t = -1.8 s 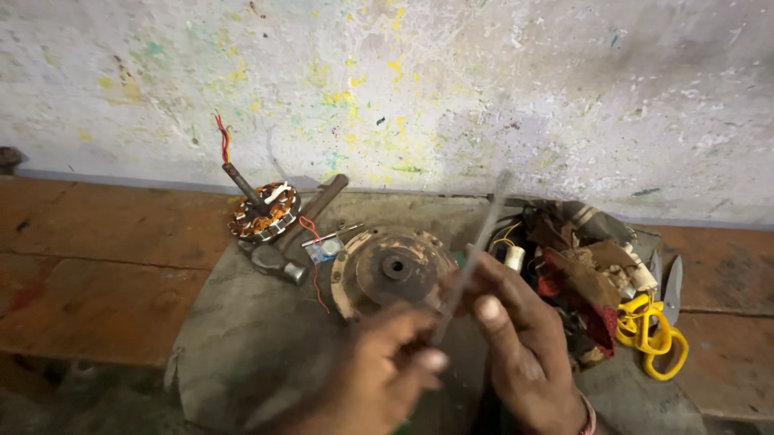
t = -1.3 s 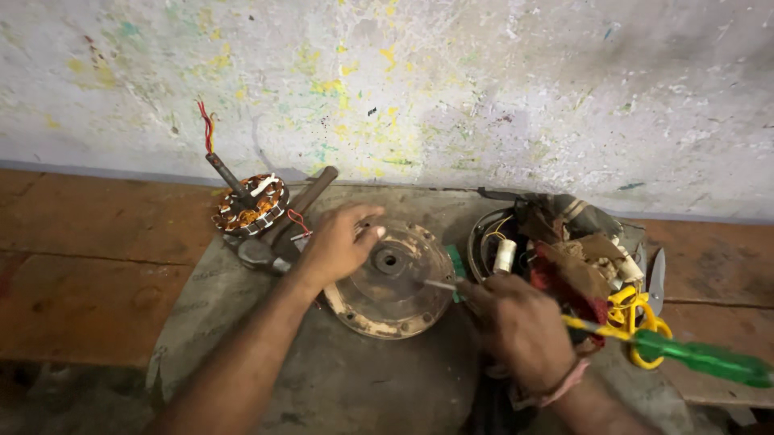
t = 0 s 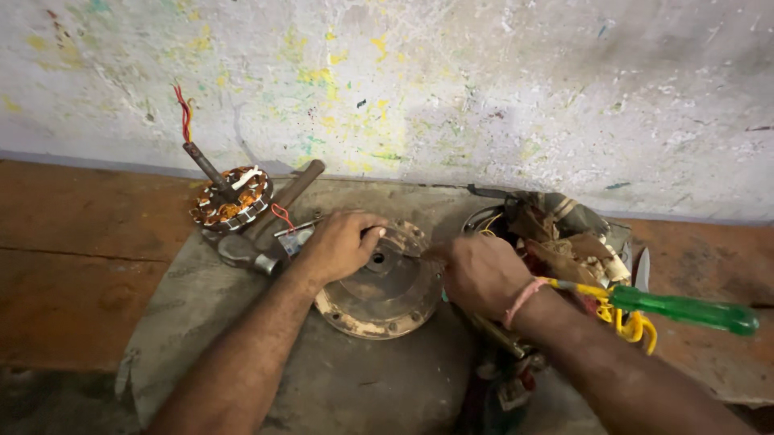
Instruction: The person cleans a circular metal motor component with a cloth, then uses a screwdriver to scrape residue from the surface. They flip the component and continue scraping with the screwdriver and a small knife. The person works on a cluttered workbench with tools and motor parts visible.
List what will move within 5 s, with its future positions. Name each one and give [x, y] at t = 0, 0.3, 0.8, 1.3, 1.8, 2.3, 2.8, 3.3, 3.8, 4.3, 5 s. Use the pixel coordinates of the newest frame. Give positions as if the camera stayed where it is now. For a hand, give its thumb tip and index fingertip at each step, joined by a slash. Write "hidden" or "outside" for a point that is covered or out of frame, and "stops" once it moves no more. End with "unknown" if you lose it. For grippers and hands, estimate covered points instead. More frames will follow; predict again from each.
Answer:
long green-handled screwdriver: [566, 285] [575, 304] [567, 312] [563, 324] [554, 308] [535, 282] [557, 287] [522, 273] [544, 285] [569, 242] [584, 260]
left hand: [381, 229]/[384, 222] [383, 230]/[386, 222] [378, 230]/[383, 224] [378, 228]/[382, 222] [375, 230]/[380, 225] [371, 229]/[384, 213] [367, 232]/[379, 214] stops
right hand: [454, 270]/[426, 256] [450, 267]/[417, 257] [448, 276]/[416, 260] [429, 281]/[425, 273] [437, 274]/[421, 262] [434, 256]/[417, 242] [429, 253]/[410, 242] [421, 249]/[416, 247] [425, 251]/[412, 241] [504, 199]/[488, 182] [452, 267]/[438, 234]

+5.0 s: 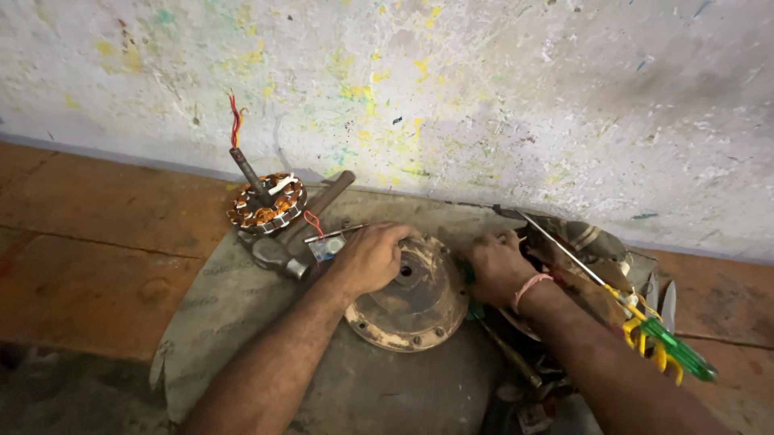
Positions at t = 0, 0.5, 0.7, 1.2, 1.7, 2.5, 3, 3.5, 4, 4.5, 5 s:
green sandpaper piece: [472, 290] [480, 251] [441, 276] [432, 276] hidden hidden hidden hidden hidden hidden hidden
right hand: [472, 287]/[461, 253] [479, 246]/[472, 238] [437, 288]/[444, 275] [432, 272]/[436, 266] [433, 267]/[438, 258] [439, 261]/[441, 243] [440, 269]/[445, 251] [426, 284]/[428, 266] [434, 276]/[437, 265] [436, 260]/[441, 249] [435, 278]/[439, 270]

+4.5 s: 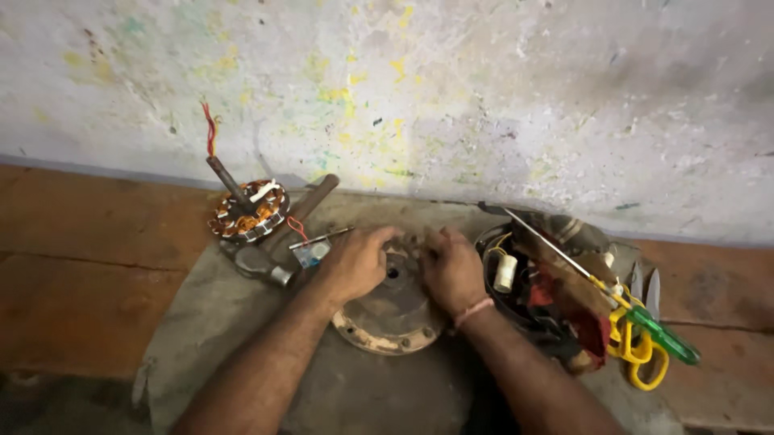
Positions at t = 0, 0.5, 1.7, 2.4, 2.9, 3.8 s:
left hand: [382, 250]/[399, 229] [382, 247]/[400, 227] [380, 269]/[376, 238] [366, 292]/[358, 264] [353, 294]/[363, 266] [351, 282]/[370, 250]
right hand: [423, 256]/[428, 246] [423, 274]/[427, 266] [427, 275]/[422, 267] [423, 292]/[422, 275] [424, 293]/[425, 281] [424, 293]/[426, 281]

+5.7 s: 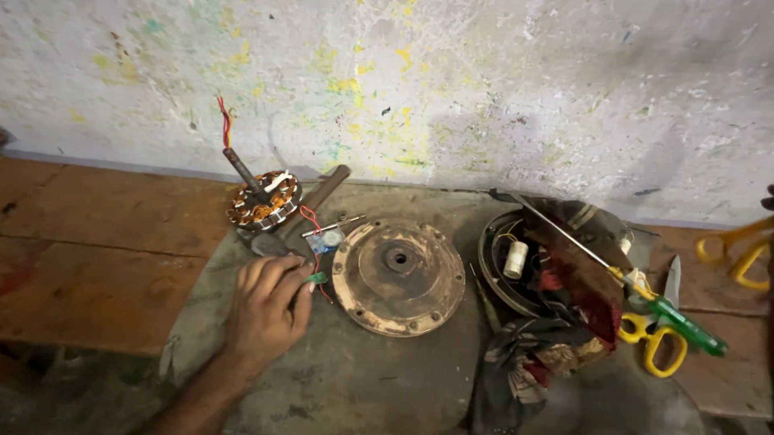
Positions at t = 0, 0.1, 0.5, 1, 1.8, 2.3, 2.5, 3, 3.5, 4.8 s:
green sandpaper piece: [316, 279] [303, 283] [263, 295] stops
yellow-handled scissors: hidden hidden [513, 301] [474, 282] [495, 287] [474, 285] [469, 273] [465, 297] [473, 281] [474, 279]
left hand: [311, 284]/[310, 264] [319, 270]/[317, 249] [381, 227]/[385, 215] [382, 226]/[386, 219] [379, 231]/[382, 222] [378, 227]/[382, 217] stops

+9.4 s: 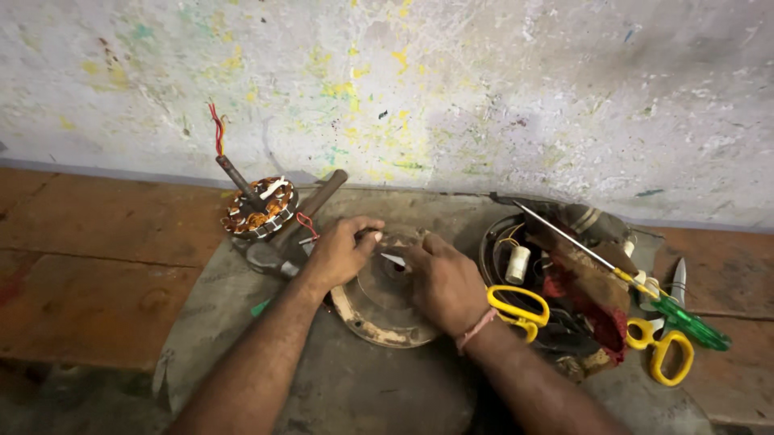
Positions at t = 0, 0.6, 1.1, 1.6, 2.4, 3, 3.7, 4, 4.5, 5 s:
yellow-handled scissors: [469, 292] [471, 290] [469, 292] [445, 280] [287, 273] [306, 253] [270, 286] [302, 261] [298, 268] [296, 275]
left hand: [379, 234]/[381, 222] [378, 234]/[380, 223] [377, 234]/[380, 223] [409, 261]/[408, 216] [334, 270]/[350, 250] [348, 265]/[364, 249] [321, 296]/[341, 269] [350, 271]/[361, 250] [343, 277]/[357, 248] [335, 286]/[351, 257]
right hand: [421, 280]/[408, 265] [414, 277]/[405, 263] [419, 281]/[409, 264] [443, 222]/[437, 208] [425, 272]/[430, 257] stops

